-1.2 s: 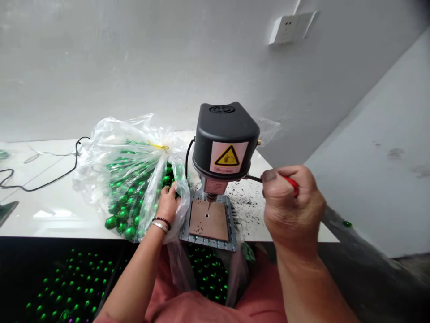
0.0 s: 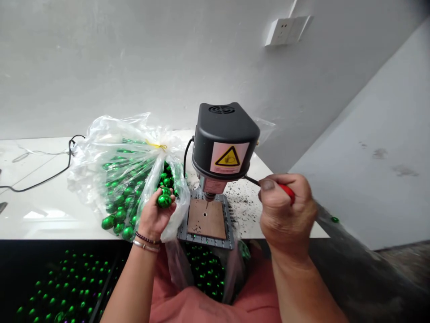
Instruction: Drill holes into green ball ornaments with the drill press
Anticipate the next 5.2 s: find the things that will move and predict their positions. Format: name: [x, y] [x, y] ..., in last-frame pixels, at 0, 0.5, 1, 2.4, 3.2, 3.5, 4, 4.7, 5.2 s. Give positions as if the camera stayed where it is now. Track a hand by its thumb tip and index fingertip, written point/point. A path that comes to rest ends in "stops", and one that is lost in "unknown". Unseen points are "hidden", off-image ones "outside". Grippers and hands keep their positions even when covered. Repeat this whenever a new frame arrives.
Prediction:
drill press lever with red knob: [282, 191] [283, 194] [283, 194] [286, 142] [287, 145] [289, 146] [281, 202] [270, 215] [274, 212]
shiny green ball ornament: [166, 193] [186, 209] [193, 212] [204, 212] stops
shiny green ball ornament: [163, 201] [178, 223] hidden hidden hidden hidden hidden hidden hidden
left hand: [162, 189]/[169, 186] [182, 205]/[185, 196] [198, 216]/[192, 206] [206, 217]/[203, 202] [207, 217]/[203, 206] [211, 217]/[208, 204] [210, 218]/[208, 209] stops
right hand: [264, 180]/[262, 186] [265, 182]/[263, 189] [264, 185]/[263, 191] [269, 126]/[280, 149] [269, 129]/[280, 151] [270, 131]/[280, 152] [263, 193]/[270, 202] [256, 207]/[257, 208] [262, 201]/[260, 204]

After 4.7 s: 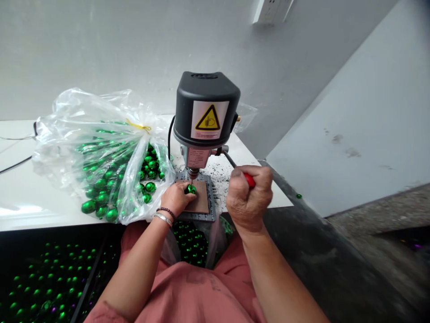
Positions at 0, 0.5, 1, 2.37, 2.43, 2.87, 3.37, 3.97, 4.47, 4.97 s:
drill press lever with red knob: [247, 179] [250, 176] [260, 151] [261, 151] [261, 151] [260, 157] [250, 178] [250, 179] [254, 143] [248, 145]
shiny green ball ornament: hidden hidden hidden [188, 189] [189, 190] [192, 190] [192, 190] [192, 191] [189, 215] hidden
left hand: [195, 195]/[192, 188] [194, 195]/[192, 188] [198, 223]/[193, 216] [193, 193]/[189, 185] [193, 194]/[190, 184] [197, 195]/[197, 188] unknown
right hand: [235, 174]/[235, 174] [240, 167]/[239, 171] [246, 143]/[249, 153] [248, 142]/[249, 152] [248, 142]/[249, 152] [244, 150]/[247, 156] [233, 175]/[238, 171] [236, 172]/[238, 170] [245, 128]/[247, 142] [247, 131]/[246, 141]

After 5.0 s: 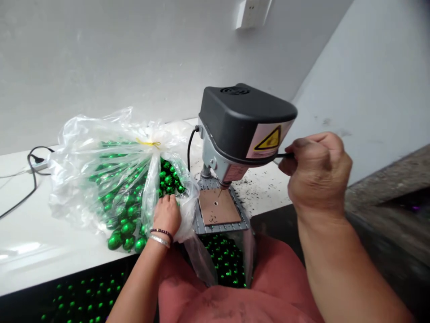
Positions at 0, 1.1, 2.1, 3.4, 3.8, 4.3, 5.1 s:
drill press lever with red knob: [299, 155] [319, 160] [327, 147] [305, 191] [292, 200] [323, 158] [321, 162]
shiny green ball ornament: hidden [212, 212] [218, 201] [217, 202] [218, 203] [221, 220] hidden
shiny green ball ornament: hidden [210, 231] hidden hidden hidden hidden [214, 215]
left hand: [175, 204]/[176, 197] [216, 213]/[208, 203] [221, 207]/[216, 194] [222, 208]/[216, 196] [222, 208]/[216, 196] [228, 226]/[223, 217] [227, 218]/[216, 206]
right hand: [297, 142]/[293, 151] [300, 150]/[296, 159] [309, 136]/[304, 150] [285, 186]/[288, 184] [278, 194]/[280, 189] [305, 149]/[304, 159] [303, 154]/[299, 162]

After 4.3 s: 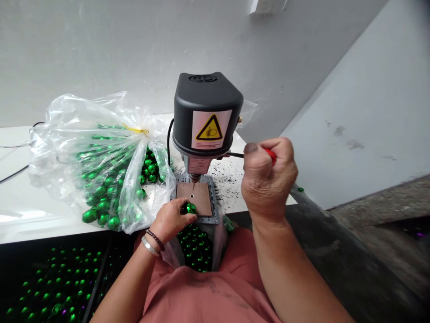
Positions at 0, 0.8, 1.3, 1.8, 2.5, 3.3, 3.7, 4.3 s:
drill press lever with red knob: [267, 155] [266, 159] [267, 159] [273, 136] [273, 131] [256, 184] [251, 189] [268, 146]
shiny green ball ornament: hidden [182, 204] [184, 194] [188, 192] [192, 192] [193, 194] [193, 194] [190, 194]
left hand: [195, 216]/[193, 207] [191, 208]/[187, 196] [189, 195]/[187, 193] [193, 193]/[191, 188] [195, 195]/[192, 185] [197, 198]/[192, 186] [196, 199]/[193, 186] [195, 199]/[193, 191]
right hand: [252, 144]/[253, 155] [249, 149]/[251, 158] [250, 148]/[252, 159] [254, 120]/[260, 142] [255, 116]/[259, 137] [241, 177]/[242, 176] [238, 182]/[239, 179] [251, 140]/[250, 151]

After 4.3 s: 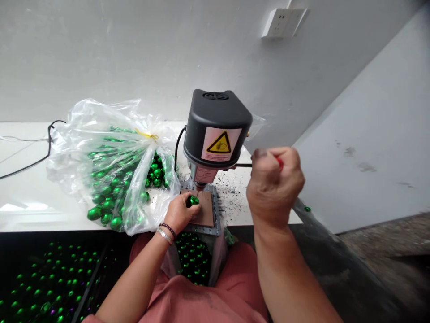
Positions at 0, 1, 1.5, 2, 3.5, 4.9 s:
drill press lever with red knob: [275, 163] [274, 169] [274, 169] [273, 174] [272, 179] [279, 148]
clear plastic bag of green ornaments: [114, 167] [121, 159] [124, 156] [126, 161] stops
shiny green ball ornament: hidden hidden hidden hidden [173, 196] [196, 201]
right hand: [259, 156]/[257, 166] [257, 157]/[257, 165] [257, 160]/[258, 166] [257, 163]/[257, 169] [257, 168]/[257, 175] [260, 135]/[268, 152]

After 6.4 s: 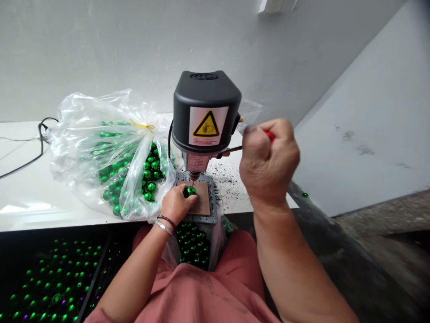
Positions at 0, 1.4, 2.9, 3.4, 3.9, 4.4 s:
drill press lever with red knob: [267, 137] [269, 137] [244, 193] [267, 134] [263, 139] [258, 142]
shiny green ball ornament: hidden [189, 191] [192, 193] [189, 202] hidden hidden
left hand: [195, 197]/[190, 190] [192, 194]/[188, 184] [196, 197]/[194, 186] [192, 210]/[192, 195] [153, 187]/[154, 181] [152, 183]/[149, 173]
right hand: [251, 133]/[250, 145] [255, 124]/[252, 139] [232, 188]/[235, 184] [250, 120]/[252, 135] [246, 126]/[249, 139] [243, 127]/[245, 140]

